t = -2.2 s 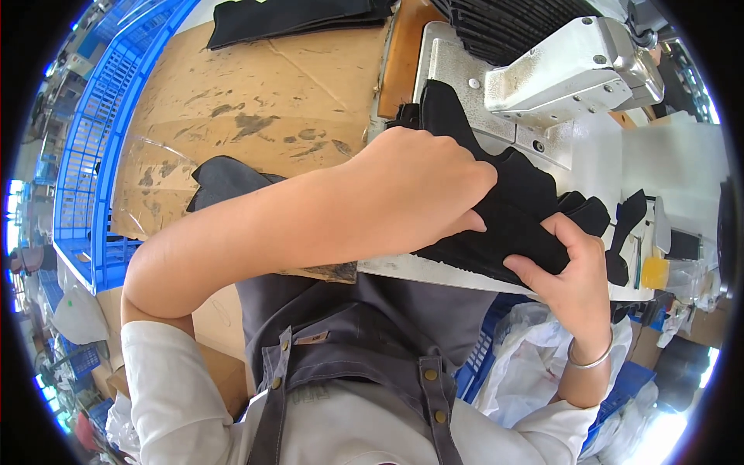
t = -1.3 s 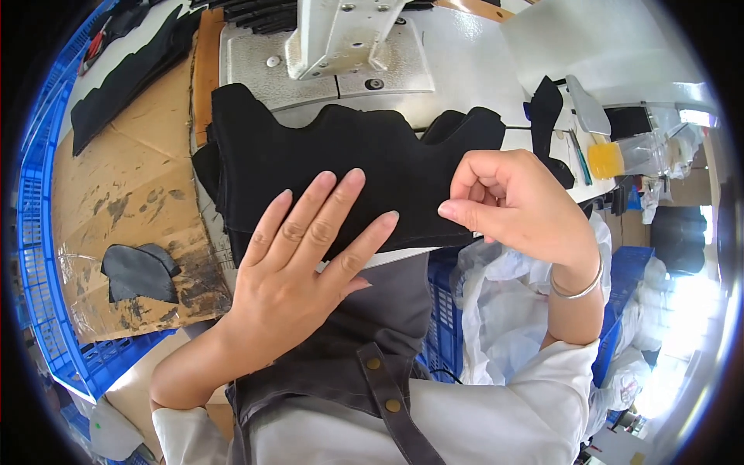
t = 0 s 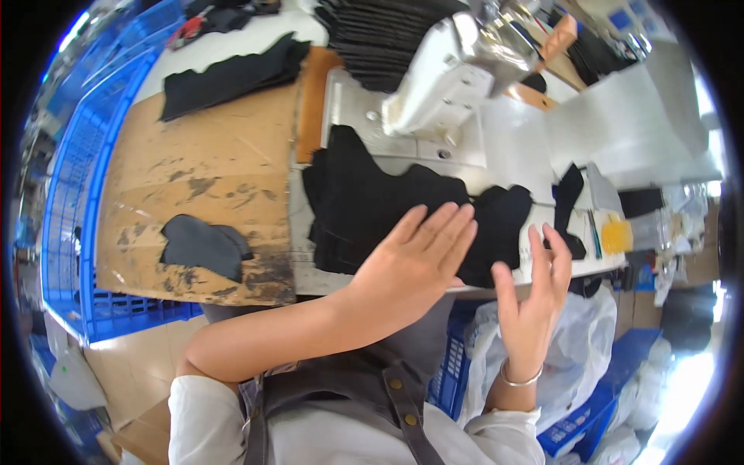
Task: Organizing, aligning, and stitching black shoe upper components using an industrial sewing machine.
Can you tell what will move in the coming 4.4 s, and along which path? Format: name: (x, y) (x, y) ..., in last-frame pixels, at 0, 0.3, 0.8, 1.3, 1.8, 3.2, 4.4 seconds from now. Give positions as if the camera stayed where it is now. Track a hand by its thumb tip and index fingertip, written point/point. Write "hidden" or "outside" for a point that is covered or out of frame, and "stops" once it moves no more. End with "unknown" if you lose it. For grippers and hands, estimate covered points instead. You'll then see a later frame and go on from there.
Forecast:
black shoe upper panel: (413, 207) (409, 203) (219, 49) (228, 76) stops
small dark curved reinforcement piece: (200, 245) (200, 245) (200, 245) (200, 245) (194, 236) (431, 226) (430, 231)
left hand: (452, 288)/(470, 227) (456, 280)/(468, 226) (142, 99)/(171, 31) (236, 147)/(234, 119) (226, 275)/(233, 259) (407, 230)/(380, 199) (404, 232)/(384, 198)
right hand: (492, 270)/(526, 236) (498, 272)/(506, 241) (483, 272)/(502, 222) (467, 254)/(465, 223) (278, 324)/(264, 283) (441, 252)/(455, 244) (437, 255)/(458, 235)

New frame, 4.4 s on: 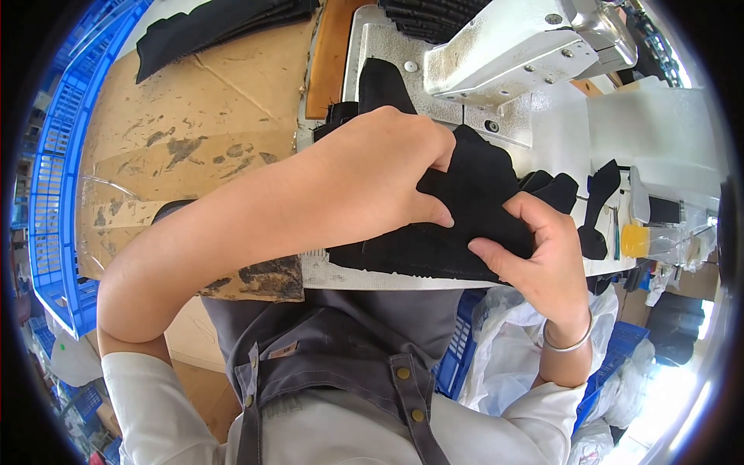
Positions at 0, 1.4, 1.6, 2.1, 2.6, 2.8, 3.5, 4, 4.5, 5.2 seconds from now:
black shoe upper panel: (471, 180) (447, 168) (445, 169) (448, 177) (452, 175) (451, 163) outside (221, 16) stops
small dark curved reinforcement piece: (477, 221) (470, 215) (466, 227) (467, 225) (489, 231) hidden hidden hidden hidden hidden
small dark curved reinforcement piece: (174, 209) (174, 209) (174, 209) (174, 209) (174, 209) (174, 209) (174, 209) (232, 239) (335, 395) (506, 250)
left hand: (442, 216)/(420, 170) (404, 296)/(455, 211) (403, 294)/(457, 215) (404, 297)/(462, 229) (432, 291)/(481, 226) (465, 282)/(507, 202) (185, 34)/outside (241, 248)/(229, 231) (314, 358)/(300, 342) (470, 252)/(416, 227)
right hand: (475, 247)/(500, 225) (468, 239)/(497, 233) (503, 231)/(515, 248) (502, 243)/(516, 253) (507, 258)/(529, 219) (501, 259)/(515, 215) (461, 316)/(458, 310) (418, 314)/(406, 314) (350, 364)/(363, 324) (495, 259)/(504, 240)

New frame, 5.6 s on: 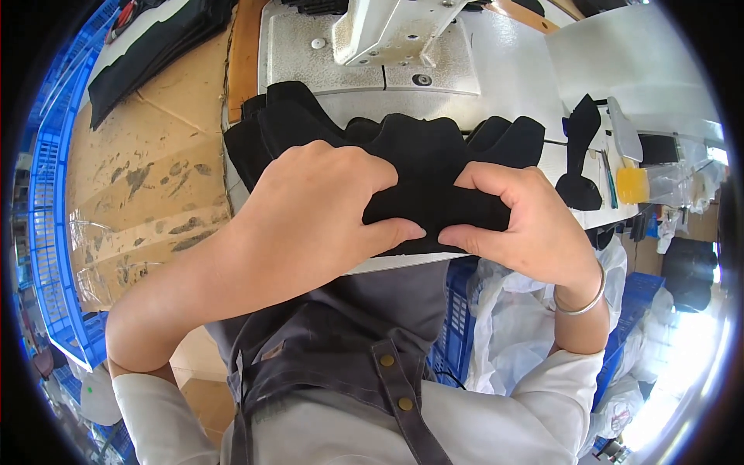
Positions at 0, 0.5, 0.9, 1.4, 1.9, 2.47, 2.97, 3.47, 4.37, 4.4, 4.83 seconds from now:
black shoe upper panel: (413, 169) (413, 169) (413, 169) (413, 169) (392, 164) (406, 169) (407, 166) (410, 168) (248, 57) (172, 39) (146, 5)
loose stack of black shoe uppers: (250, 139) (250, 139) (250, 139) (250, 139) (250, 139) (250, 139) (250, 139) (250, 139) (250, 139) (250, 139) (350, 187)
left hand: (409, 229)/(341, 204) (407, 232)/(346, 209) (382, 214)/(340, 199) (371, 224)/(344, 205) (400, 279)/(425, 193) (394, 281)/(440, 215) (384, 284)/(445, 227) (378, 273)/(445, 229) (103, 176)/(144, 38) unknown
right hand: (450, 237)/(461, 194) (449, 238)/(461, 196) (442, 239)/(466, 198) (442, 240)/(465, 198) (447, 230)/(482, 201) (486, 214)/(510, 227) (487, 219)/(512, 223) (483, 222)/(513, 220) (473, 258)/(531, 154) (460, 263)/(491, 156) (436, 270)/(432, 130)

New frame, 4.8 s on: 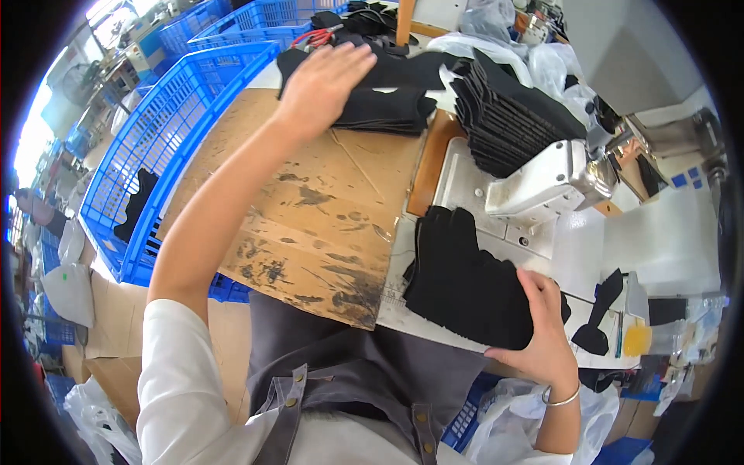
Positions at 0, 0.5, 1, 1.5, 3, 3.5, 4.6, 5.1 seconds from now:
black shoe upper panel: (378, 70) (360, 100) (361, 95) (357, 98) (357, 98) (360, 102) hidden hidden
loose stack of black shoe uppers: (477, 285) (472, 281) (477, 281) (487, 276) (484, 282) (483, 290) (487, 300) (487, 300)
short stack of black shoe uppers: (372, 110) (372, 110) (356, 112) (356, 110) (356, 110) (358, 116) (354, 94) (519, 63)
left hand: (340, 80)/(370, 57) (327, 149)/(352, 79) (329, 140)/(356, 74) (408, 259)/(426, 191) (332, 281)/(356, 256) (345, 142)/(367, 74) (355, 72)/(349, 60) (557, 43)/(543, 50)
right hand: (489, 355)/(520, 270) (506, 329)/(520, 274) (484, 345)/(518, 278) (517, 324)/(528, 266) (532, 306)/(514, 265) (497, 358)/(507, 281) (627, 207)/(613, 199) (604, 186)/(603, 178)

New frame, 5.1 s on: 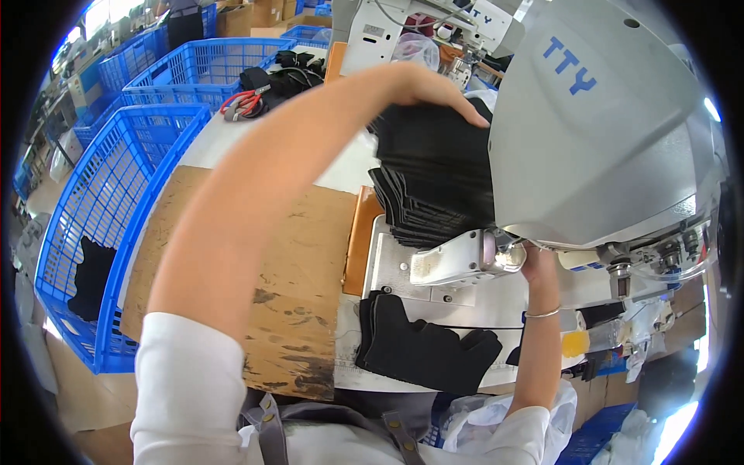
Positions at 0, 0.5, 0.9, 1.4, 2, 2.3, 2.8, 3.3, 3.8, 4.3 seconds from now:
short stack of black shoe uppers: (436, 145) (435, 167) hidden hidden hidden hidden hidden hidden hidden hidden
tall stack of black shoe uppers: (436, 212) (436, 212) (440, 190) (450, 188) (375, 145) (310, 133) (269, 126) stops
tied bundle of small black pieces: hidden hidden hidden hidden hidden hidden hidden hidden (416, 138) (461, 192)
left hand: (476, 123)/(461, 120) (477, 135)/(457, 104) (403, 144)/(370, 166) (380, 156)/(383, 179) (302, 114)/(331, 135) (244, 113)/(266, 133) (209, 119)/(229, 132) (190, 179)/(185, 172) (197, 180)/(192, 175) (258, 202)/(263, 194)
right hand: (520, 228)/(519, 220) (545, 213)/(531, 203) (541, 227)/(525, 220) (524, 216)/(506, 212) (456, 161)/(432, 163) (399, 140)/(374, 159) (417, 152)/(407, 138) (408, 152)/(411, 130) (413, 151)/(418, 130) (470, 212)/(457, 204)

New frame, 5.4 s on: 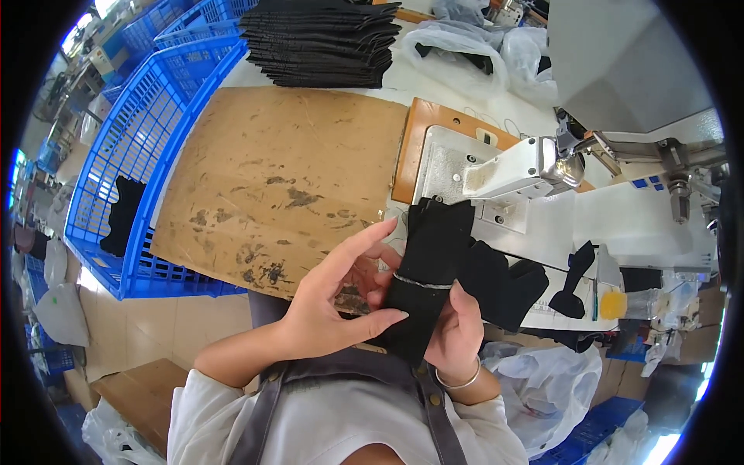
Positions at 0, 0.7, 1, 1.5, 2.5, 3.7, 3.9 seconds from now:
tied bundle of small black pieces: (424, 279) (416, 113) (442, 62) (440, 60) (435, 54) stops
translucent white plastic bag: (456, 58) (456, 58) (456, 58) (464, 43) (468, 42) (481, 47) (472, 47)
left hand: (396, 321)/(390, 223) (349, 171)/(360, 148) (348, 151)/(356, 141) stops
right hand: (460, 278)/(395, 255) (443, 97)/(422, 98) (464, 78)/(467, 67) (461, 64)/(455, 48) (470, 50)/(468, 36) (468, 62)/(473, 41) (458, 60)/(460, 39)

